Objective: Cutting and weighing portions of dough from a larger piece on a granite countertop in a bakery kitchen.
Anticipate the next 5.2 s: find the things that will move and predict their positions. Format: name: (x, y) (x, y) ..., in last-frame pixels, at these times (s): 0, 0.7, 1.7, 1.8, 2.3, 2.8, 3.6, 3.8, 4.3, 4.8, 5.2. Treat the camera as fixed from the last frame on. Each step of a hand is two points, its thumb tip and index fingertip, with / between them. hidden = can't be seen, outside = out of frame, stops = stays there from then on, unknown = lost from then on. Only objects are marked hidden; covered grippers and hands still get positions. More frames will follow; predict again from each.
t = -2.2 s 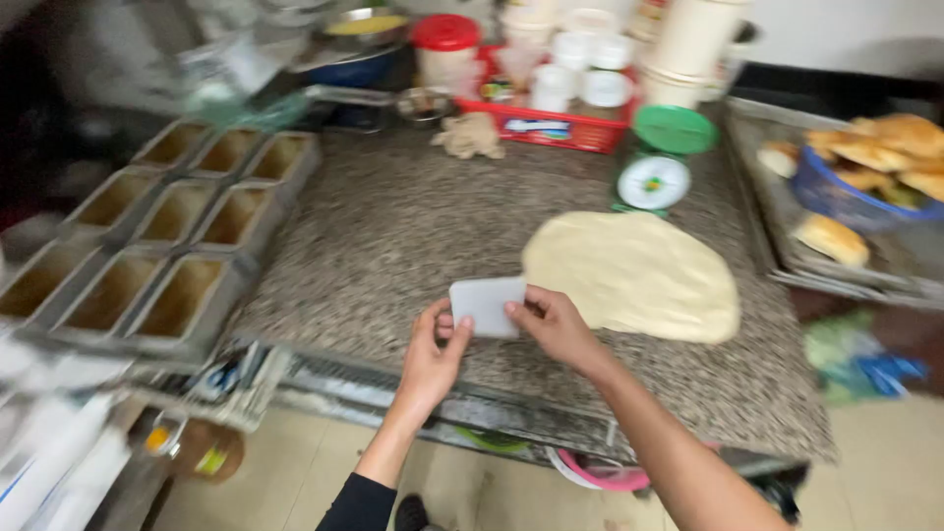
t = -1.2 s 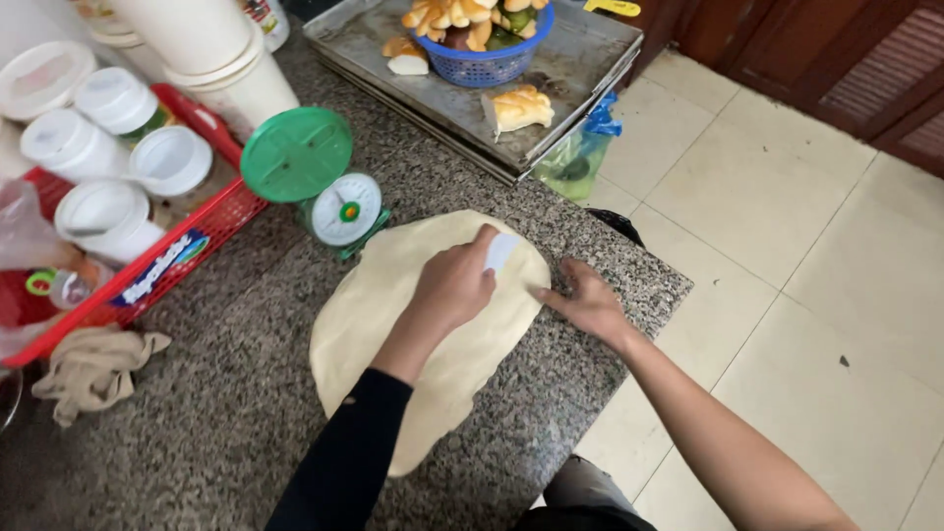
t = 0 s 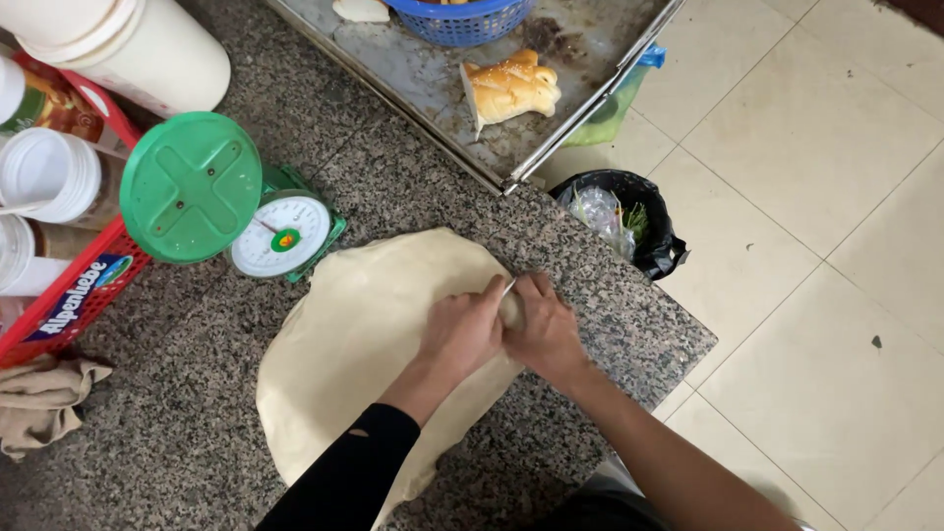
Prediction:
white plastic dough scraper: (507, 288) (498, 269) (492, 334) (497, 332) (431, 392) (446, 397) (393, 432) (379, 441) (405, 419) (329, 480) outside
long dough strip: hidden (463, 398) (489, 405) (486, 403) (471, 421) (465, 420) (441, 449) (439, 445) (452, 424) (426, 497) (412, 498)
left hand: (495, 311)/(496, 290) (487, 299)/(485, 264) (468, 368)/(476, 336) (473, 364)/(486, 335) (379, 442)/(403, 409) (412, 442)/(417, 412) (306, 500)/(322, 468) (316, 498)/(335, 468) (360, 470)/(375, 440) outside/(284, 522) outside/(297, 525)
right hand: (502, 319)/(514, 288) (507, 352)/(549, 314) (475, 388)/(495, 335) (477, 395)/(497, 340) (419, 451)/(440, 372) (410, 451)/(443, 392) (382, 513)/(413, 429) (352, 517)/(387, 440) (367, 504)/(392, 435) outside/(370, 513) (465, 514)/(414, 420)

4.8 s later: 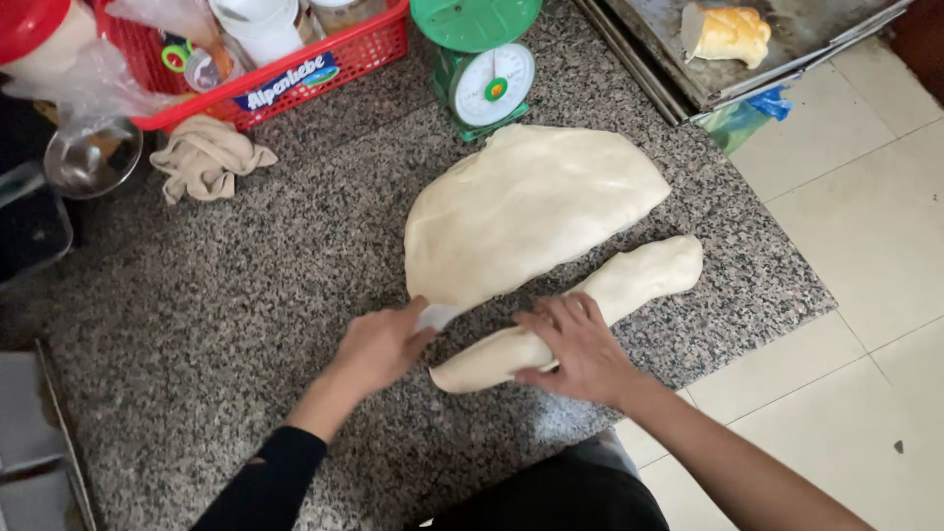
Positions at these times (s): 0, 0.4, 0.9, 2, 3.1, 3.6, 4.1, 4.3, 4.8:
white plastic dough scraper: (435, 317) (368, 368) (368, 368) (368, 368) (425, 378) (501, 324) (487, 309) (472, 301) (427, 406)
long dough strip: (575, 313) (554, 318) (583, 295) (600, 293) (594, 291) (593, 290) (588, 287) (595, 286) (614, 281)
left hand: (429, 335)/(425, 311) (458, 376)/(433, 318) (518, 364)/(486, 310) (461, 355)/(451, 349) (458, 398)/(429, 395) (532, 355)/(511, 340) (513, 329)/(492, 316) (499, 322)/(480, 312) (449, 412)/(403, 421)
right hand: (517, 381)/(517, 316) (588, 351)/(566, 262) (618, 318)/(602, 266) (558, 368)/(523, 307) (548, 377)/(496, 307) (547, 348)/(502, 315) (550, 358)/(499, 311) (539, 360)/(501, 317) (492, 383)/(435, 349)

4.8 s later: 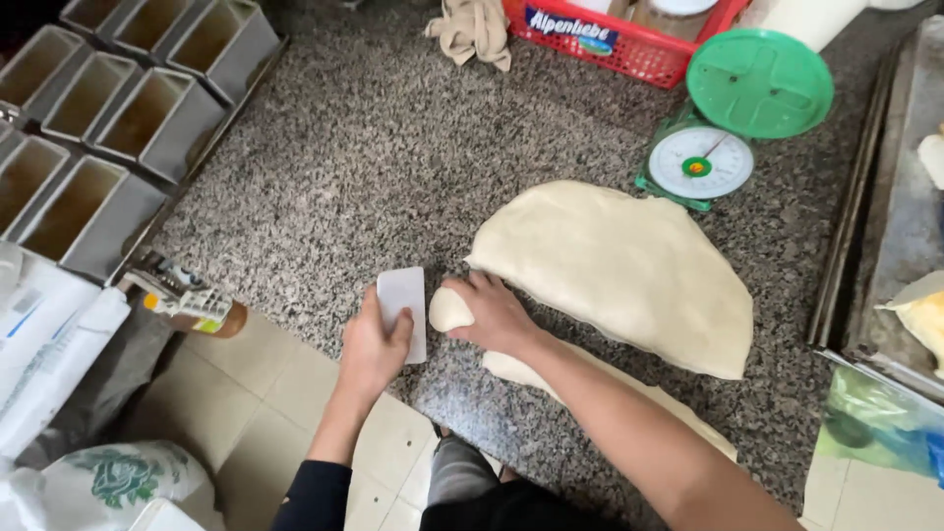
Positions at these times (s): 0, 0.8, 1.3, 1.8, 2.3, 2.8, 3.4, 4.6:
white plastic dough scraper: (403, 311) (577, 248) (583, 245) (564, 262) (378, 300) (385, 293) (424, 276) (541, 238)
rounded dough portion: (451, 308) (767, 103) (763, 106) (758, 112) (507, 182) (408, 304) (414, 291) (752, 97)
left hand: (406, 312)/(379, 286) (589, 250)/(575, 218) (597, 246)/(583, 215) (578, 261)/(562, 228) (381, 298)/(359, 283) (381, 317)/(371, 296) (421, 298)/(417, 282) (545, 240)/(530, 203)
right hand: (449, 340)/(445, 281) (748, 130)/(807, 59) (747, 140)/(806, 62) (731, 147)/(810, 71) (489, 213)/(514, 152) (399, 333)/(404, 282) (420, 319)/(423, 280) (733, 118)/(796, 53)

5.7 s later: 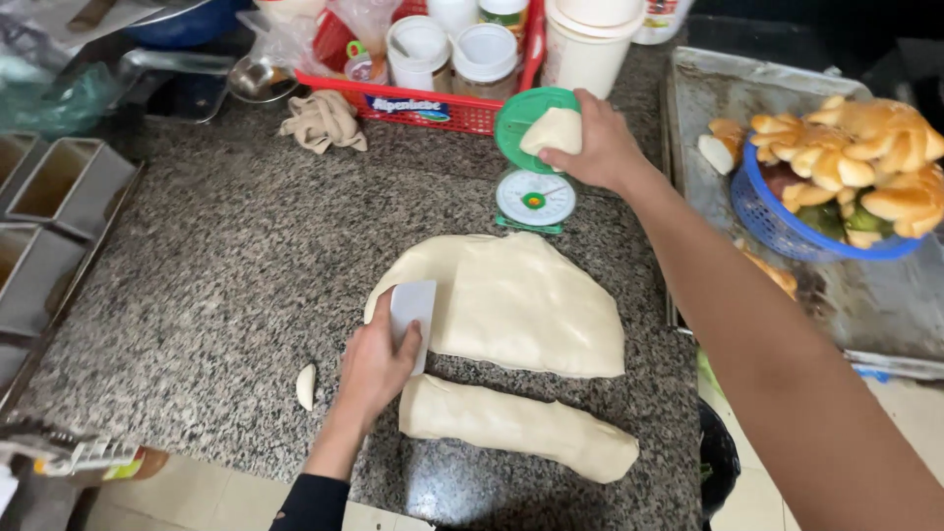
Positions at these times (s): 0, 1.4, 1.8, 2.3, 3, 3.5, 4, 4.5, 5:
white plastic dough scraper: (413, 322) (303, 365) (310, 340) (290, 401) (298, 412) (384, 390) (443, 392) (455, 365) (360, 414)
long dough strip: (519, 425) (519, 425) (519, 425) (519, 425) (519, 425) (505, 405) (534, 409) (541, 409) (544, 418)
rounded dough portion: (552, 134) (387, 369) (395, 374) (309, 219) (208, 192) stops
left hand: (416, 323)/(394, 285) (311, 397)/(299, 383) (314, 371)/(303, 355) (289, 442)/(278, 414) (301, 443)/(288, 408) (385, 418)/(380, 404) (443, 430)/(431, 399) (459, 402)/(447, 373) (366, 424)/(340, 398)
right hand: (543, 155)/(582, 87) (327, 388)/(322, 363) (332, 404)/(318, 358) (194, 277)/(184, 210) (262, 295)/(261, 250) (438, 445)/(441, 371) (467, 430)/(449, 379) (462, 432)/(458, 379) (424, 443)/(404, 360)

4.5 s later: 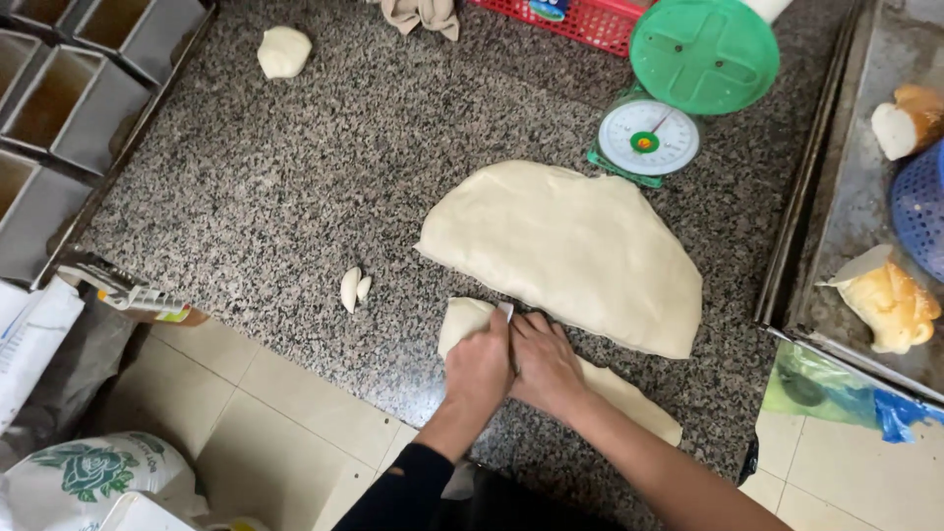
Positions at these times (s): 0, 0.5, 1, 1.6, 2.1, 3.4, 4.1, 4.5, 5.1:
white plastic dough scraper: (506, 313) (401, 340) (414, 294) (512, 234) (523, 238) (255, 304) (379, 329) (494, 345) (564, 364)
long dough strip: (578, 375) (578, 383) (578, 383) (578, 383) (578, 383) (578, 383) (578, 383) (578, 381) (606, 388)
squarish dough portion: (463, 323) (454, 332) (531, 229) (710, 68) (714, 75) outside (350, 82) stops
left hand: (501, 351)/(495, 318) (405, 352)/(383, 318) (418, 301)/(397, 267) (513, 245)/(500, 199) (523, 249)/(512, 199) (258, 312)/(230, 273) (374, 346)/(364, 318) (495, 380)/(485, 355) (554, 405)/(551, 379)
right hand: (498, 382)/(505, 327) (458, 383)/(455, 296) (514, 266)/(537, 187) (693, 107)/(752, 6) (712, 124)/(786, 19) outside (437, 244)/(452, 210) (533, 419)/(546, 339) (571, 404)/(568, 348)

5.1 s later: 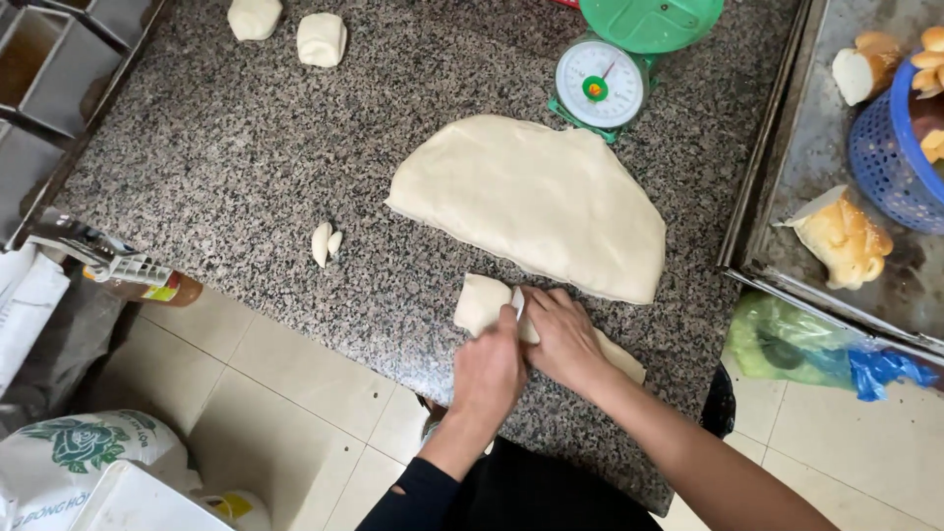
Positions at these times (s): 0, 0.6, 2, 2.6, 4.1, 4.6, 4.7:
white plastic dough scraper: (516, 304) (520, 283) (437, 180) (444, 170) (454, 204) (441, 216) (427, 222)
long dough strip: (568, 336) (580, 345) (570, 356) stops
squarish dough portion: (481, 302) (481, 302) (636, 22) (639, 23) (649, 18) stops
left hand: (506, 343)/(504, 319) (516, 316)/(510, 291) (442, 183)/(435, 152) (450, 175)/(447, 144) (461, 206)/(455, 176) (450, 219)/(440, 187) (435, 227)/(427, 194)
right hand: (526, 346)/(524, 292) (508, 353)/(522, 303) (611, 56)/outside (621, 55)/outside (622, 59)/(712, 18) (620, 108)/(680, 85) (604, 138)/(630, 120)

